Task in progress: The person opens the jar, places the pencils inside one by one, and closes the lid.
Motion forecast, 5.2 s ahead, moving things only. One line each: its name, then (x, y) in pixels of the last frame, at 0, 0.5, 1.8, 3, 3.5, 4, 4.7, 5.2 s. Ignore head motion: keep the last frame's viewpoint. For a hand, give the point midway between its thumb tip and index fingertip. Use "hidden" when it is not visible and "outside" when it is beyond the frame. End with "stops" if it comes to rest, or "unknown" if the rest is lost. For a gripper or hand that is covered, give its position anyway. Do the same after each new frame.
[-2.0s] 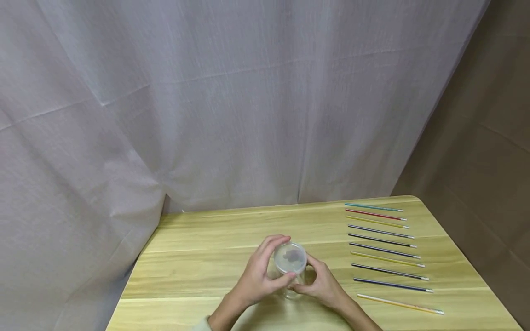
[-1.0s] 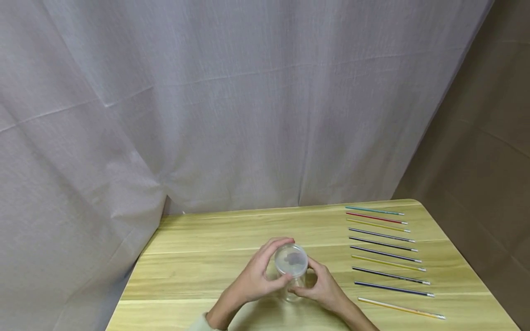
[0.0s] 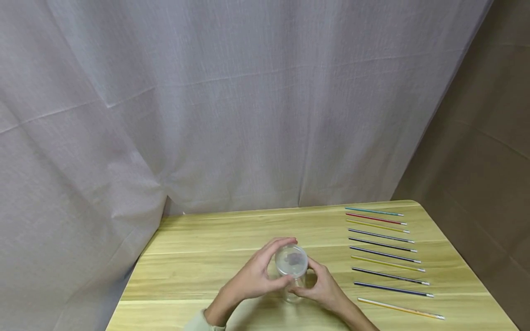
clear round jar lid: (291, 260) (293, 261) (292, 260) (292, 259) (294, 259) (262, 241) (245, 266) (242, 269)
left hand: (303, 257) (307, 257) (303, 257) (306, 256) (303, 252) (273, 238) (256, 257) (254, 265)

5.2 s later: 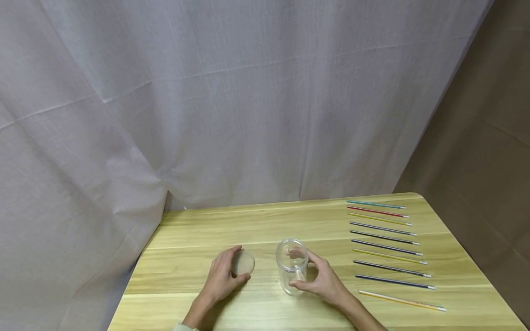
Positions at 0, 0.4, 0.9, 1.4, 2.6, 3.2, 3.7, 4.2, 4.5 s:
yellow pencil: (402, 301) (402, 301) (402, 301) (402, 301) (402, 300) (400, 298) (379, 271) (368, 253) (367, 245)
left hand: (254, 259) (254, 260) (260, 248) (282, 249) (299, 257) stops
right hand: (297, 265) (298, 264) (301, 265) (326, 267) (381, 293) (380, 291) (376, 264) (377, 244) (381, 238)

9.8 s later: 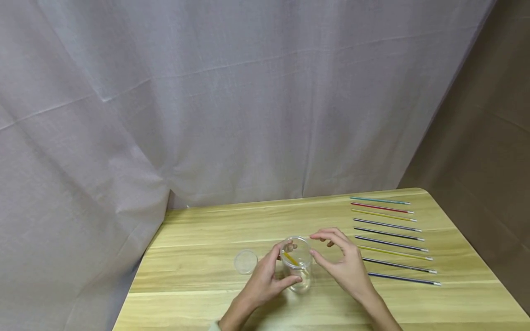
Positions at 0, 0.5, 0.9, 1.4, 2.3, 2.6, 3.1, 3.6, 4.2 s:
dark blue pencil: (400, 279) (400, 279) (400, 279) (400, 279) (399, 278) (399, 278) (395, 280) (390, 273) (383, 266)
right hand: (319, 244) (363, 249) (390, 260) (397, 270) (398, 274) (398, 274) (395, 274) (392, 270) (385, 264)

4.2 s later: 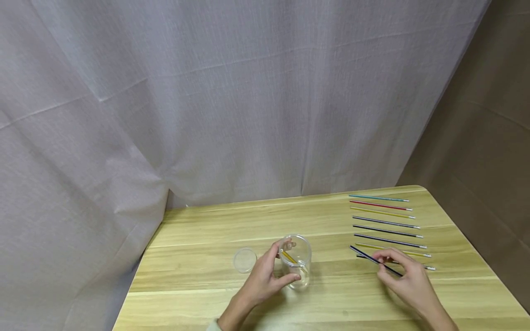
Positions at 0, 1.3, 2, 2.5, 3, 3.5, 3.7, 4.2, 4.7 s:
dark blue pencil: (382, 264) (343, 238) (330, 223) (318, 221) (306, 236) (302, 248) (302, 260) stops
right hand: (384, 261) (350, 236) (338, 221) (326, 219) (314, 235) (311, 241) stops

